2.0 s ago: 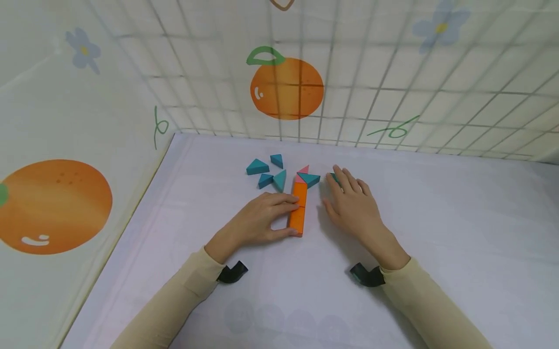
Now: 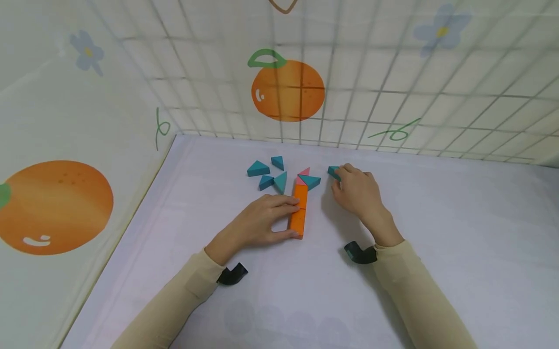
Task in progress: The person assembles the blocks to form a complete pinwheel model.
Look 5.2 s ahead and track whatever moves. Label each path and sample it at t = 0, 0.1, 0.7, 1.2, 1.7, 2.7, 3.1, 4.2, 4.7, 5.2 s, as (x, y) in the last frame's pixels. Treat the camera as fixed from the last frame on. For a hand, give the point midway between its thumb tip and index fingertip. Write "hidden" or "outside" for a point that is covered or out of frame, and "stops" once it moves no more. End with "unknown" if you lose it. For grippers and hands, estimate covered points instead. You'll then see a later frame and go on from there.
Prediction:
teal triangular block: (334, 172) (334, 171) (326, 162) (319, 161) (318, 159) (313, 159) (310, 159) (303, 162) (303, 163) hidden
right hand: (335, 176) (334, 176) (322, 171) (316, 170) (314, 169) unknown

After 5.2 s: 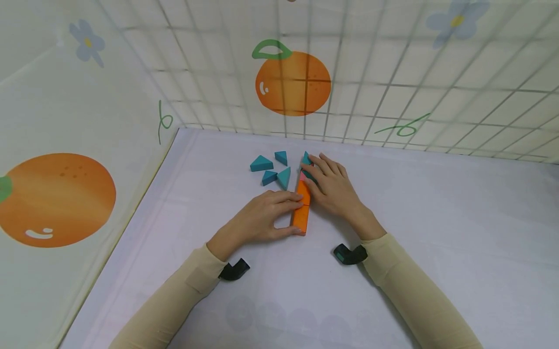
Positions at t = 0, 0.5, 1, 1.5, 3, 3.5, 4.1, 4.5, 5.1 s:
large light teal triangular block: (285, 177) (285, 177) (285, 177) (285, 177) (272, 183) (260, 184) (260, 184) (259, 197) (259, 197)

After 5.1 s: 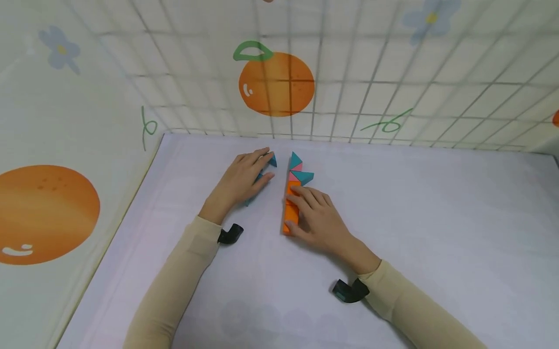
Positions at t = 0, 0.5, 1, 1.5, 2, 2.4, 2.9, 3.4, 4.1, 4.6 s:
small teal triangular block: (273, 160) (279, 165) (282, 167) stops

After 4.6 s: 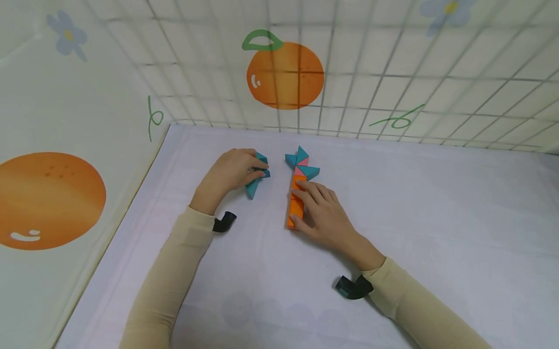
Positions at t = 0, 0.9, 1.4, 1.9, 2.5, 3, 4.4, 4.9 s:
large teal triangular block: (260, 159) (256, 159) (259, 159) (265, 161) (274, 163) (282, 164) stops
left hand: (264, 173) (247, 161) (251, 164) (262, 163) (271, 170) (277, 171) stops

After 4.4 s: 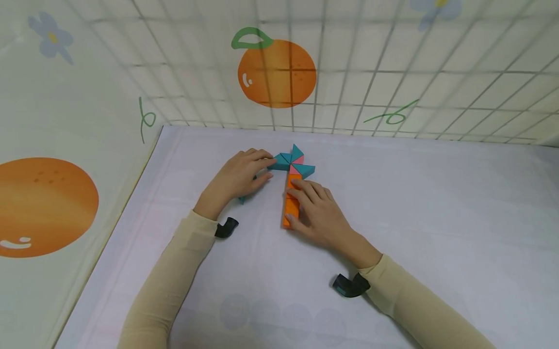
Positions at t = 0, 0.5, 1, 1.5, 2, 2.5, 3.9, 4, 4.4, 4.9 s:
small dark teal triangular block: (249, 175) (249, 175) (249, 175) (249, 175) (249, 175) (248, 175) (268, 178) (272, 178) (273, 176) (280, 174)
left hand: (273, 169) (273, 169) (273, 169) (273, 169) (259, 161) (245, 172) (263, 179) (267, 179) (268, 179) (274, 178)

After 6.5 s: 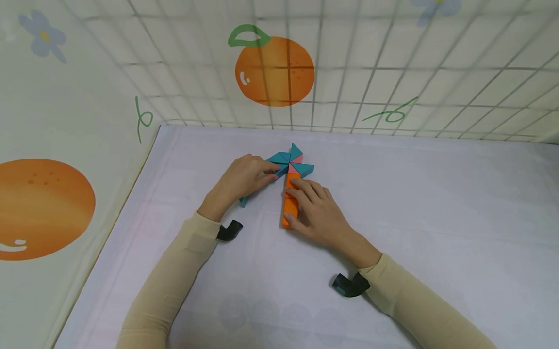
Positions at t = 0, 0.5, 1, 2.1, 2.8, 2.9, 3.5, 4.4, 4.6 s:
large light teal triangular block: (243, 202) (243, 202) (243, 202) (243, 202) (243, 202) (243, 202) (243, 202) (239, 194) (241, 190)
left hand: (277, 175) (277, 174) (277, 173) (277, 173) (265, 167) (258, 169) (262, 170) (242, 196) (246, 195)

